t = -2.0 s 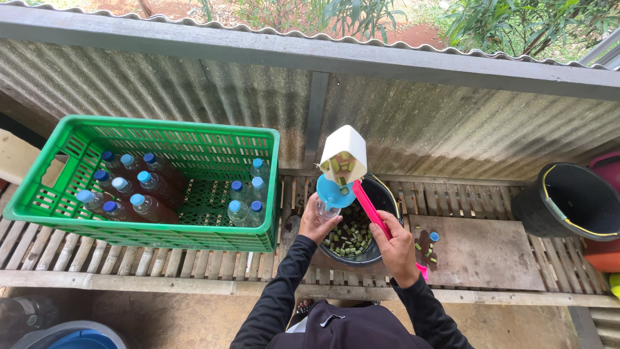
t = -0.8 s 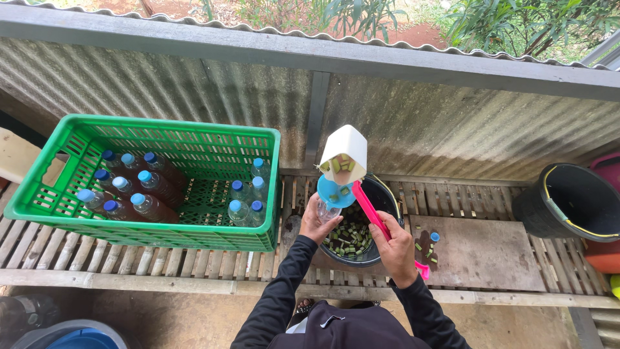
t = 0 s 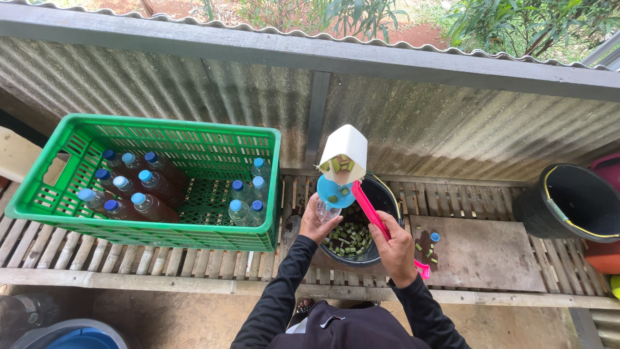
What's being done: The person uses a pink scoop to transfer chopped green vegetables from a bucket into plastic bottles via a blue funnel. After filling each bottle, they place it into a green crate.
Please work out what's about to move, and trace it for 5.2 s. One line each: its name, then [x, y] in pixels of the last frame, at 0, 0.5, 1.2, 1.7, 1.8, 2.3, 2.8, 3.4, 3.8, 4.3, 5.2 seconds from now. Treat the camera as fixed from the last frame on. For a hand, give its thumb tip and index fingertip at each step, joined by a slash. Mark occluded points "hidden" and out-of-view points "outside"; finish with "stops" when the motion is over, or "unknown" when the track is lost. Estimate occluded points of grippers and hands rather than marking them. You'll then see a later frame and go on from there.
white scoop with pink handle: [353, 174] [354, 175] [354, 175] [356, 177] [356, 177] [356, 177] [357, 177] [357, 179] [356, 180] [354, 189] [377, 178]
right hand: [371, 225]/[375, 212] [372, 225]/[376, 212] [372, 226]/[377, 212] [372, 226]/[378, 214] [372, 226]/[378, 213] [373, 227]/[379, 214] [376, 227]/[381, 214] [377, 227]/[383, 213] [377, 228]/[381, 214] [384, 230]/[385, 212] [390, 227]/[398, 210]

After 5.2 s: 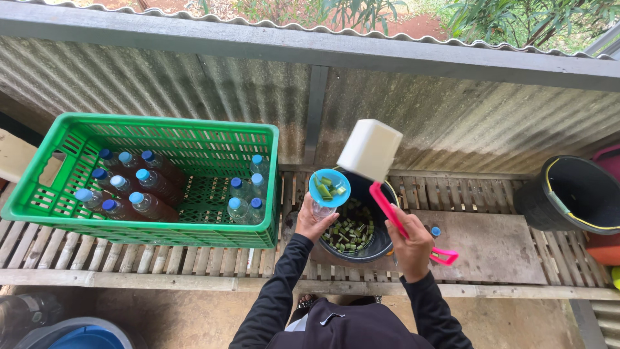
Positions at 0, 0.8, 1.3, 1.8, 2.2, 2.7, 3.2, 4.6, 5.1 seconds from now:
white scoop with pink handle: [373, 173] [357, 223] [353, 228] [367, 205] [379, 171] [365, 171] [356, 177] stops
right hand: [387, 221]/[395, 204] [368, 240]/[369, 239] [370, 243]/[371, 240] [388, 236]/[384, 231] [403, 219]/[396, 211] [390, 223]/[389, 208] [377, 230]/[380, 214] [371, 230]/[377, 214] [371, 230]/[376, 214]

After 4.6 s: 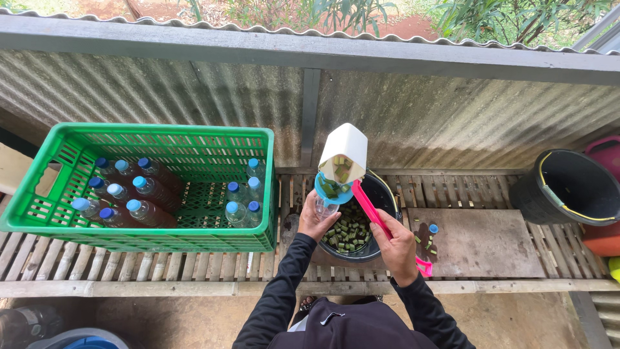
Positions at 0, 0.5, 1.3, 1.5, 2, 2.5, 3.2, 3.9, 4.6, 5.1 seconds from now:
white scoop with pink handle: [353, 174] [352, 174] [352, 173] [352, 174] [351, 174] [352, 175] [352, 177] [348, 190] [360, 216] [349, 223]
blue funnel: [333, 191] [333, 191] [333, 191] [333, 191] [334, 192] [335, 191] [334, 191] [327, 204] [324, 188] [324, 188]

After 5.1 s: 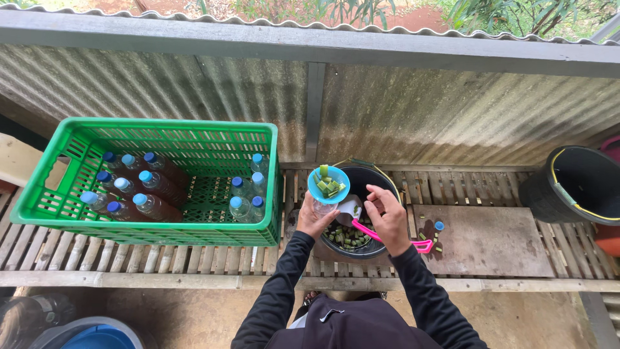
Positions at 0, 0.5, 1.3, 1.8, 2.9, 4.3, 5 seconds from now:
white scoop with pink handle: [356, 222] [356, 222] [356, 222] [356, 222] [347, 225] [386, 181] [369, 166]
blue funnel: [328, 184] [334, 187] [369, 200] [363, 174] [326, 189] [335, 185] [336, 185]
right hand: [367, 207]/[367, 193] [347, 206]/[347, 199] [379, 204]/[367, 207] [382, 188]/[379, 190] [359, 234]/[359, 234] [408, 221]/[404, 207] [393, 215]/[387, 200]

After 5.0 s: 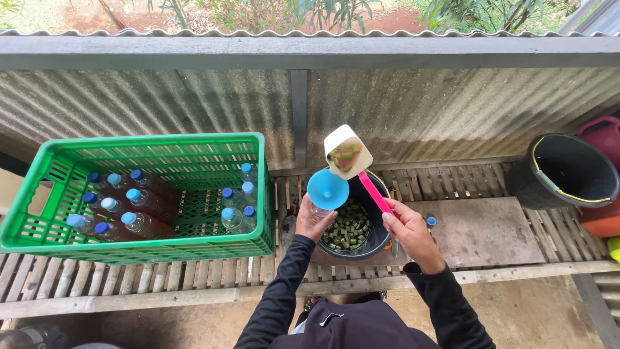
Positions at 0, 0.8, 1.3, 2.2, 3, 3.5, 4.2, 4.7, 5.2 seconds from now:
white scoop with pink handle: [358, 169] [347, 171] [344, 172] stops
right hand: [385, 216]/[379, 201] [371, 220]/[370, 204] [368, 222]/[369, 204] stops

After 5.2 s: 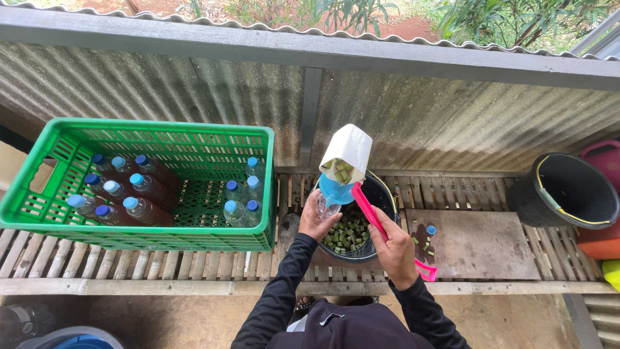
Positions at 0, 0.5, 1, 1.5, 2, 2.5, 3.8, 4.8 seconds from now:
white scoop with pink handle: [355, 174] [355, 176] [354, 176] [354, 176] [352, 180] [350, 188] [355, 217] [365, 212]
right hand: [371, 225]/[374, 206] [371, 226]/[375, 205] [371, 227]/[375, 206] [370, 227]/[375, 206] [373, 228]/[376, 208] [380, 229]/[378, 210] [372, 232]/[370, 226] [392, 233]/[385, 227]

